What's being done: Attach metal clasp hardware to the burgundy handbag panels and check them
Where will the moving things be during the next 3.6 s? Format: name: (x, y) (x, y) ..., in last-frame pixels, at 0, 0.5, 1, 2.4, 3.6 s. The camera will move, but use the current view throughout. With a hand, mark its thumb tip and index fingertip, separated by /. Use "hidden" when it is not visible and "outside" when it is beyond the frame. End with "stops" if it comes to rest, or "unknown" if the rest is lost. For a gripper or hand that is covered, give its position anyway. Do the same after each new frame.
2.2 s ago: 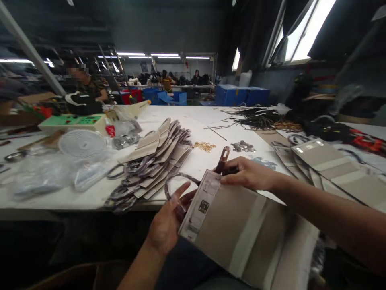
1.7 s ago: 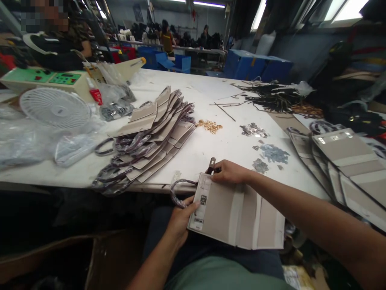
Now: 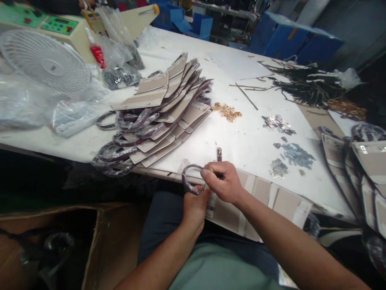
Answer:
beige-backed handbag panel with burgundy handles: (256, 208) (258, 208) (258, 213) (241, 202) (218, 183)
slim metal hand tool: (218, 175) (245, 179) (230, 174) hidden hidden
left hand: (214, 188)/(210, 191) (215, 189)/(211, 191) (209, 193)/(201, 187) (216, 181)/(220, 167) (216, 203)/(215, 183)
right hand: (202, 171)/(217, 187) (233, 170)/(236, 190) (226, 175)/(223, 174) (226, 170)/(224, 168) unknown

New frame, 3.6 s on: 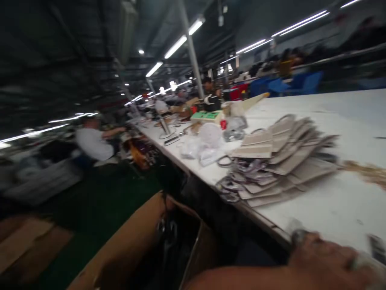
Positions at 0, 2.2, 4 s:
beige-backed handbag panel with burgundy handles: (368, 272) outside hidden
slim metal hand tool: hidden (381, 252) outside

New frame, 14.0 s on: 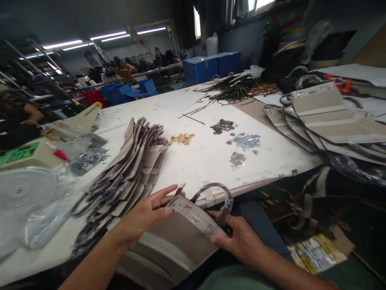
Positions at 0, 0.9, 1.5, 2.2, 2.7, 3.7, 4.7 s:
beige-backed handbag panel with burgundy handles: (169, 250) (167, 239) (164, 238) (156, 232) (160, 222) (158, 238) (158, 238)
slim metal hand tool: (224, 226) (227, 214) (203, 193) (200, 190) (215, 179) (242, 160) (212, 181)
square metal backing plate: hidden hidden hidden hidden hidden (236, 164) (209, 190)
left hand: (173, 209)/(179, 188) (188, 195)/(190, 180) (185, 200)/(188, 192) (188, 202)/(187, 188) stops
right hand: (210, 238)/(205, 218) (216, 217)/(214, 212) (198, 195)/(195, 190) (196, 191)/(193, 187) (197, 193)/(191, 185) (241, 164)/(237, 161) (208, 189)/(207, 190)

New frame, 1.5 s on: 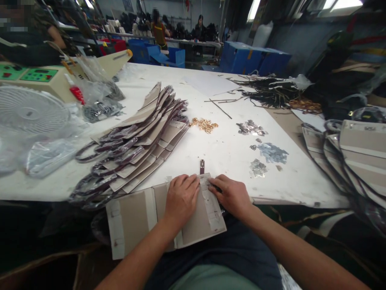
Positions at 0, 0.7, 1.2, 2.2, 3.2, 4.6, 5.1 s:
beige-backed handbag panel with burgundy handles: (166, 216) (159, 207) (166, 199) (159, 214) (159, 213) (164, 204) (169, 195)
slim metal hand tool: (216, 188) (213, 183) (232, 178) (264, 170) (236, 180) (252, 162) (265, 147)
square metal backing plate: hidden hidden hidden (254, 171) (227, 188) (206, 198) (206, 198)
right hand: (211, 187)/(208, 181) (209, 183)/(206, 177) (210, 185)/(205, 174) (262, 173)/(258, 169) (229, 187)/(226, 187) (244, 164)/(242, 166) (262, 151)/(260, 147)

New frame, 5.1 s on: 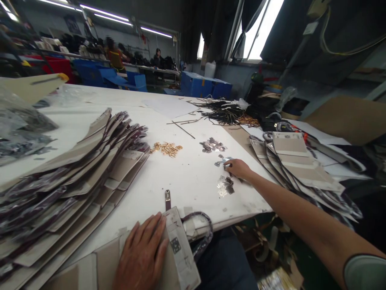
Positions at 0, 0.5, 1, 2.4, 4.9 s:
beige-backed handbag panel with burgundy handles: (121, 270) outside outside outside hidden
slim metal hand tool: (228, 164) (210, 180) (178, 209) (178, 220) (164, 217)
small silver metal washer plate: (224, 162) (225, 165) (167, 220) (167, 223) hidden
left hand: (163, 240)/(167, 219) (163, 243)/(167, 222) (165, 246)/(166, 223) (164, 227)/(160, 234) unknown
right hand: (227, 169)/(224, 165) (226, 168)/(225, 168) (173, 219)/(168, 218) (174, 223)/(174, 223) (147, 211)/(162, 230)

